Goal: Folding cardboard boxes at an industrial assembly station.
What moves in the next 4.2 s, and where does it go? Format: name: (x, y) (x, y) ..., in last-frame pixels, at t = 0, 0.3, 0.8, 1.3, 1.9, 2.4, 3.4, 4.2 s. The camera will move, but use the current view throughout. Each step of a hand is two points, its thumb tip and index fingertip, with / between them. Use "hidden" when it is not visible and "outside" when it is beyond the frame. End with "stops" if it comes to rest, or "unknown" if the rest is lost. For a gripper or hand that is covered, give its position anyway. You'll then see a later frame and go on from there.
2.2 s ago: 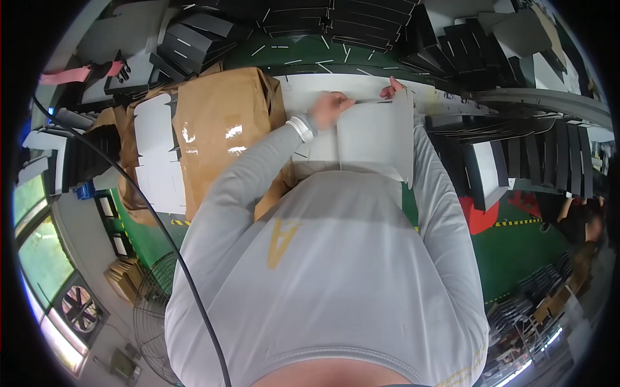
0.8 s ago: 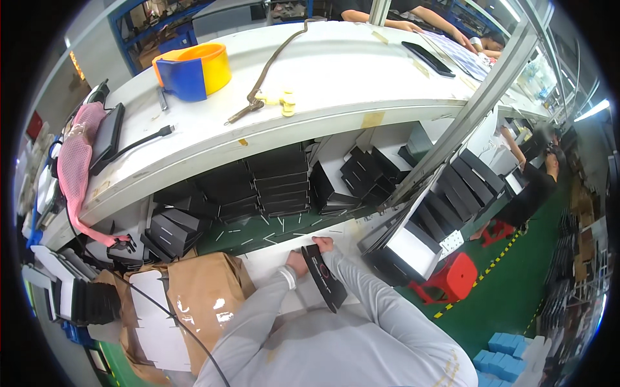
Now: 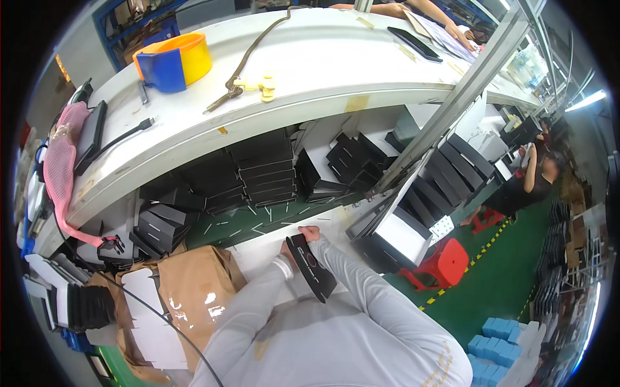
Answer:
black and white cardboard box: (308, 270) (308, 268) (297, 254) (285, 258) (299, 272) (299, 270) (298, 253) (298, 253)
black smartphone: (415, 44) (415, 44) (415, 44) (415, 44) (423, 40) (339, 28) (336, 56) (336, 56)
left hand: (308, 247)/(311, 244) (296, 233)/(301, 232) (266, 250)/(263, 234) (279, 286)/(267, 280) (281, 284)/(278, 286) (281, 282)/(277, 285) (271, 259)/(266, 249) (255, 271)/(250, 271)
right hand: (297, 228)/(298, 235) (299, 228)/(300, 235) (327, 234)/(323, 234) (327, 310)/(321, 298) (422, 46)/(438, 33) (345, 36)/(358, 9) (403, 227)/(380, 184) (494, 63)/(500, 61)

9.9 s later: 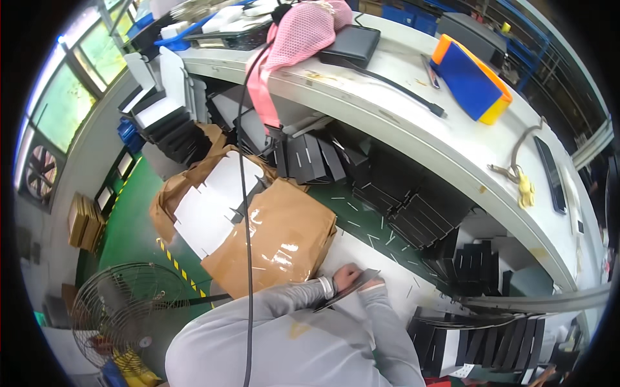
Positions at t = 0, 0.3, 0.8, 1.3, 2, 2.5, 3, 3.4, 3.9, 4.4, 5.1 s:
black and white cardboard box: (349, 292) (351, 290) (344, 291) (377, 301) (454, 354) stops
black and white cardboard box: (215, 203) (215, 203) (215, 203) (215, 203) (215, 203) (224, 195) (229, 201) (382, 270) (421, 298) (368, 287) (369, 289)
left hand: (360, 273)/(359, 275) (362, 273)/(361, 275) (350, 271)/(354, 273) (349, 264)/(352, 268) (324, 231)/(322, 228) (239, 208)/(226, 197) (215, 185)/(208, 188) (378, 309)/(377, 304) (356, 271)/(354, 253) (354, 280)/(349, 261) (350, 277)/(359, 262)
right hand: (361, 280)/(362, 278) (363, 282)/(364, 277) (370, 291)/(370, 286) (409, 332)/(412, 328) (491, 382)/(495, 382) (407, 332)/(407, 329) (390, 320)/(392, 318) (400, 290)/(382, 277) (407, 310)/(414, 304) (370, 320)/(386, 304) (395, 284)/(398, 278)

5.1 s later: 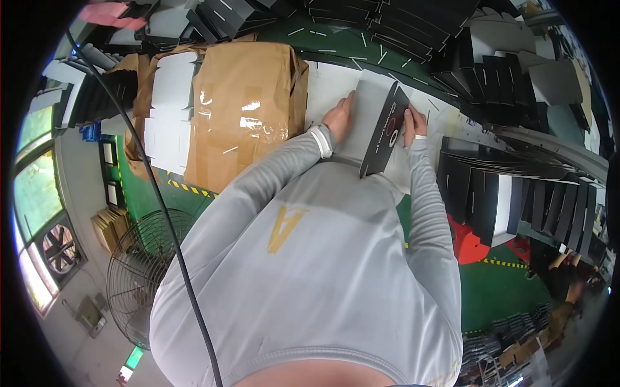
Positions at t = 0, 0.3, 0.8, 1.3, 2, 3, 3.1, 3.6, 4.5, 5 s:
black and white cardboard box: (374, 124) (372, 125) (387, 137) (379, 136) (381, 133) (372, 139) (370, 138) (373, 129) (382, 137) (379, 105)
left hand: (347, 116)/(352, 94) (355, 96)/(355, 90) (365, 97)/(369, 92) (361, 99)/(367, 99) (370, 101)/(379, 84) (372, 114)/(374, 108) (371, 114)/(373, 108) (365, 101)/(366, 100) (394, 111)/(394, 106) (346, 101)/(336, 99)
right hand: (407, 111)/(409, 104) (408, 110)/(405, 111) (427, 100)/(419, 108) (426, 97)/(411, 110) (425, 99)/(411, 110) (410, 91)/(398, 104) (409, 91)/(396, 101) (407, 82)/(397, 87) (405, 90)/(399, 95) (406, 130)/(411, 130)

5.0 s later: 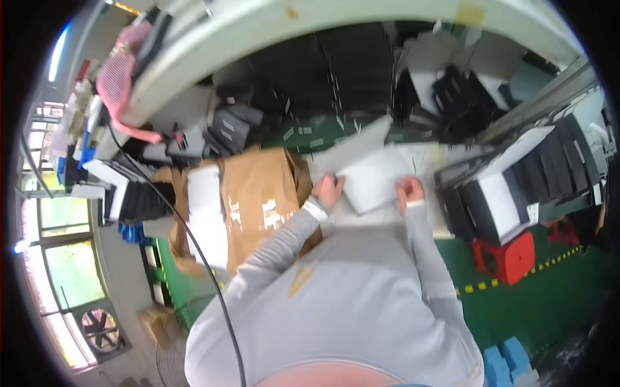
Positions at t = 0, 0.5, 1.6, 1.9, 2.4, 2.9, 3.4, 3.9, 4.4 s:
black and white cardboard box: (368, 174) (380, 185) (366, 202) (366, 201) (362, 208) (359, 210) (358, 210) (359, 208) (376, 147)
left hand: (343, 181)/(336, 183) (310, 182)/(314, 183) (352, 174)/(360, 177) (354, 176)/(361, 176) (349, 179)/(353, 176) (484, 99)/(486, 95) (483, 98)/(484, 92) (422, 130)/(423, 120) (338, 180)/(344, 178)
right hand: (398, 186)/(403, 184) (401, 201)/(412, 203) (394, 193)/(396, 188) (395, 189)/(398, 167) (383, 204)/(381, 188) (374, 195)/(374, 188) (354, 187)/(356, 183) (377, 192)/(374, 185) (446, 189)/(450, 180)

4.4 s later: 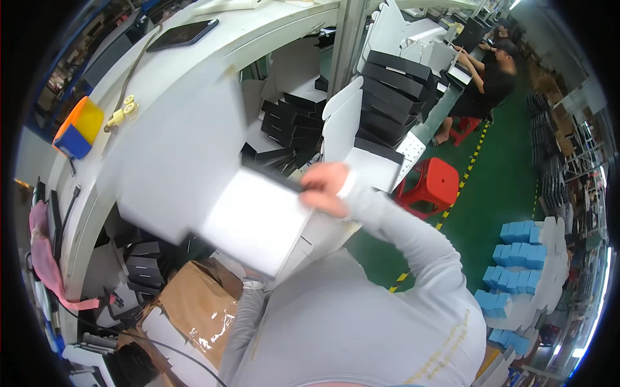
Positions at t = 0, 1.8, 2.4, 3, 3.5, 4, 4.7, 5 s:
black and white cardboard box: (242, 208) (364, 171) stops
black and white cardboard box: (174, 353) (173, 350) (237, 227) (262, 228) (249, 246) (263, 243) (272, 249) (277, 248)
left hand: (247, 250)/(251, 246) (171, 327)/(169, 329) (265, 271)/(259, 257) (257, 250)/(237, 256) (261, 254)/(239, 255) (259, 251)/(245, 247) (257, 237)/(256, 231) (258, 234)/(261, 230)
right hand: (309, 198)/(310, 188) (311, 228)/(308, 225) (255, 262)/(251, 250) (302, 227)/(301, 219) (300, 248)/(287, 228) (292, 204)/(288, 201) (293, 201)/(290, 208) (293, 199)/(292, 209)

